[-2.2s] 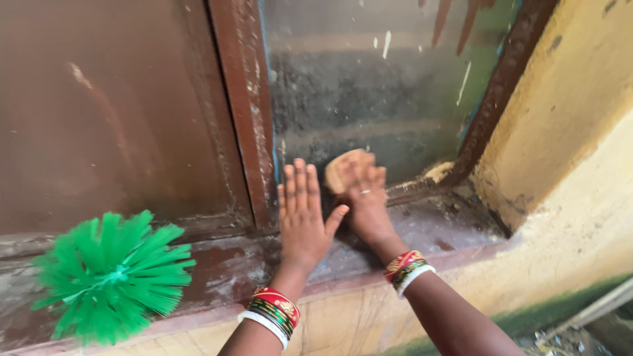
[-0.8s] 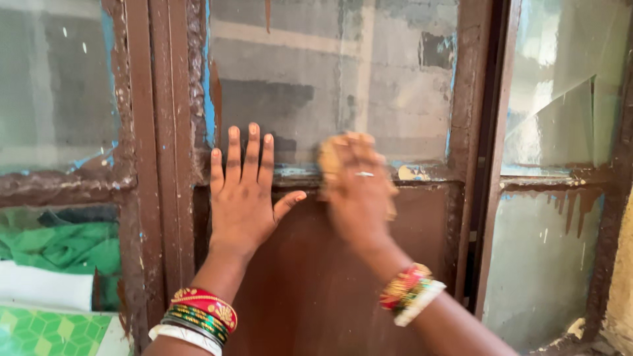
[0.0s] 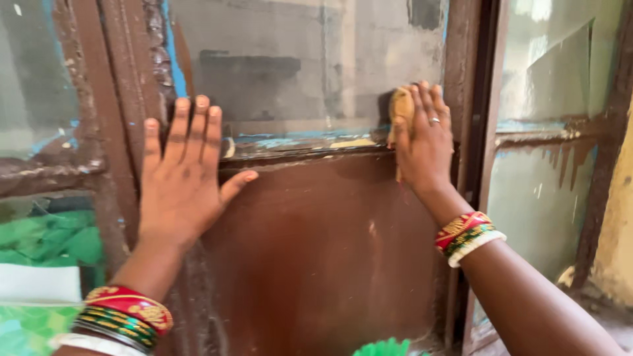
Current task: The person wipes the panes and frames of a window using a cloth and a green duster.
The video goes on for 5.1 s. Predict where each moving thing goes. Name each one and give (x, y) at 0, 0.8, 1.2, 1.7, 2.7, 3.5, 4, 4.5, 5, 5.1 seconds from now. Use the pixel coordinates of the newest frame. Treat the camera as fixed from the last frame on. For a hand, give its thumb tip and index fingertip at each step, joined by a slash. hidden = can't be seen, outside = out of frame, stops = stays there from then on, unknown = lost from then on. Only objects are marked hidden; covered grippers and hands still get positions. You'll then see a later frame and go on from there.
tan cleaning cloth: (410, 121) (313, 121) (230, 128) (395, 123) (241, 201) (400, 196) (315, 235) (238, 268) (234, 186) (190, 157)
left hand: (254, 176)/(211, 107) (199, 191)/(149, 112) (215, 196)/(145, 102) (229, 194)/(168, 131) (239, 243)/(183, 178) (226, 255)/(178, 211) (256, 285)/(209, 238) (243, 303)/(192, 246) (139, 251)/(68, 175) (136, 228)/(74, 151)
right hand: (401, 119)/(412, 89) (317, 120)/(319, 106) (191, 142)/(173, 96) (388, 132)/(400, 98) (212, 224)/(198, 182) (387, 208)/(402, 177) (291, 255)/(311, 213) (197, 311)/(190, 259) (226, 193)/(251, 146) (177, 179)/(197, 120)

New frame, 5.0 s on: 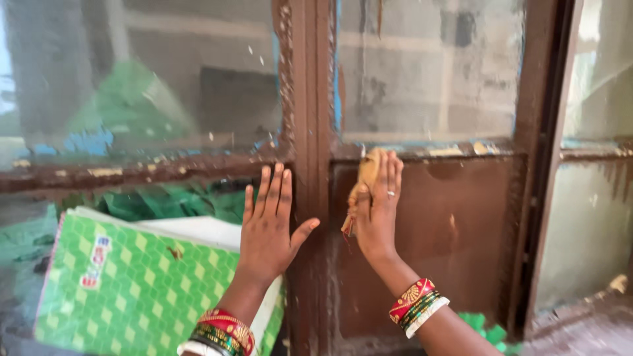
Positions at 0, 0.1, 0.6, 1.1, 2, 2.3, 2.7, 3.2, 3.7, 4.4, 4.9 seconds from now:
tan cleaning cloth: (370, 182) (351, 162) (318, 177) (303, 156) (294, 120) (203, 114) (175, 104) (79, 95) (19, 144) (284, 179) (123, 243)
left hand: (317, 219)/(283, 170) (317, 204)/(285, 155) (322, 194)/(282, 138) (297, 185)/(260, 136) (122, 170)/(76, 109) (90, 182)/(32, 109) (16, 175)/outside outside outside (43, 228)/outside (62, 275)/(26, 223)
right hand: (364, 186)/(384, 156) (339, 176)/(359, 139) (307, 199)/(313, 166) (288, 173)/(289, 137) (284, 137)/(283, 95) (176, 126)/(178, 93) (164, 134)/(164, 94) (51, 112)/(46, 65) outside (267, 194)/(284, 159) (112, 276)/(98, 235)

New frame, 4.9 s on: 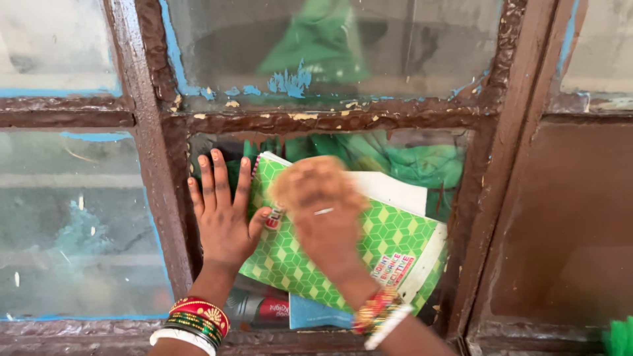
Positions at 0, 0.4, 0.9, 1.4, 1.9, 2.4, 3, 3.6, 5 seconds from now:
tan cleaning cloth: (312, 186) (370, 201) (423, 229) (233, 245) (330, 276) (398, 294) (215, 324) (42, 154) outside
left hand: (273, 206)/(245, 159) (271, 207)/(241, 161) (260, 233)/(236, 195) (214, 282)/(184, 227) (253, 290)/(228, 250) (265, 322)/(246, 283) (184, 355)/(173, 295) outside outside
right hand: (301, 212)/(296, 176) (356, 225)/(355, 204) (396, 233)/(426, 211) (208, 269)/(212, 233) (314, 297)/(313, 268) (370, 303)/(399, 279) (173, 349)/(194, 308) (53, 180)/(36, 109) outside

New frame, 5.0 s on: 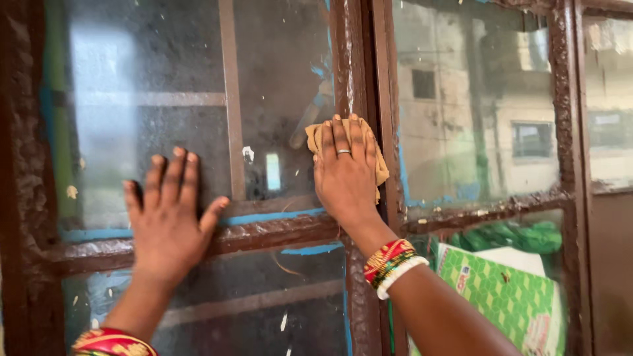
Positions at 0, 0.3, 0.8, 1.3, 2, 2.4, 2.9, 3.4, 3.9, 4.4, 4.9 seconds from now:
tan cleaning cloth: (346, 153) (326, 158) (194, 162) (287, 133) (4, 190) (144, 186) (291, 210) (83, 306) (130, 291) outside (304, 303)
left hand: (223, 197)/(189, 152) (199, 196)/(157, 146) (169, 181)/(120, 139) (107, 189)/(19, 145) outside (50, 244)/outside (84, 252)/(30, 203) (61, 348)/(11, 298) outside outside/(28, 346) (199, 342)/(161, 306)
right hand: (319, 156)/(328, 124) (301, 170)/(305, 135) (170, 183)/(166, 152) (256, 131)/(273, 102) outside (124, 217)/(119, 171) (268, 228)/(283, 193) (57, 351)/(55, 305) (93, 328)/(110, 279) outside (291, 326)/(296, 290)

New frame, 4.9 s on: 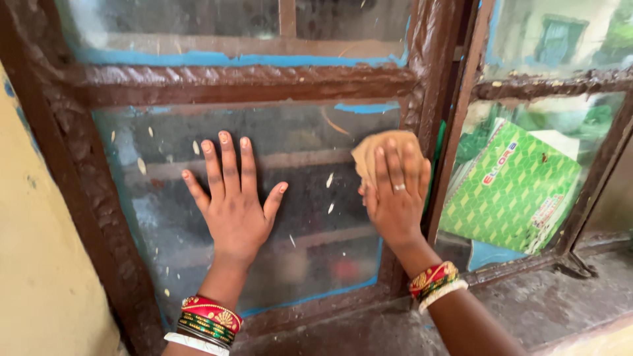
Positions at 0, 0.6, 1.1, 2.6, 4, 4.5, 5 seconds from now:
tan cleaning cloth: (388, 161) (253, 250) (350, 191) (305, 284) (476, 205) (572, 180) (548, 97)
left hand: (283, 182)/(241, 142) (236, 275)/(190, 236) (217, 260)/(159, 227) (257, 295)/(229, 274) (526, 196)/(495, 142) (513, 149)/(501, 103) (499, 135)/(472, 94)
right hand: (369, 181)/(381, 147) (243, 268)/(238, 239) (321, 206)/(341, 167) (292, 310)/(292, 282) (436, 225)/(448, 183) (552, 183)/(593, 156) (525, 110)/(551, 76)

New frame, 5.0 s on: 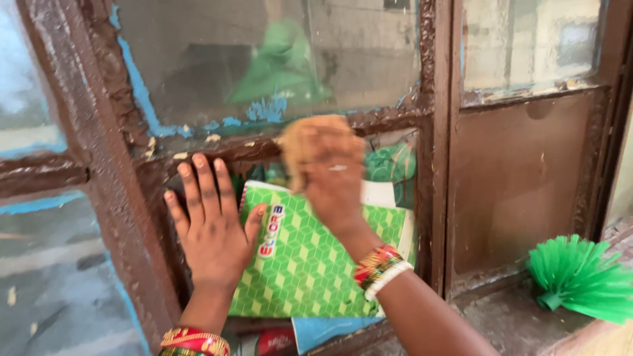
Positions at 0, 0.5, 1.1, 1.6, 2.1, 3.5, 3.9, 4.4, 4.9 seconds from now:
tan cleaning cloth: (319, 150) (284, 197) (377, 185) (284, 164) (387, 186) (314, 218) (390, 204) (290, 296) (426, 258)
left hand: (263, 203)/(215, 161) (251, 204)/(209, 166) (260, 213)/(218, 176) (280, 219)/(232, 179) (280, 205)/(227, 168) (307, 260)/(272, 230) (308, 269)/(269, 232) (323, 324)/(273, 292) (431, 299)/(394, 269)
right hand: (304, 166)/(309, 128) (276, 212)/(280, 176) (365, 195)/(381, 165) (277, 188)/(269, 154) (375, 200)/(390, 168) (309, 242)/(309, 211) (366, 214)/(390, 187) (284, 333)/(277, 294) (418, 283)/(407, 257)

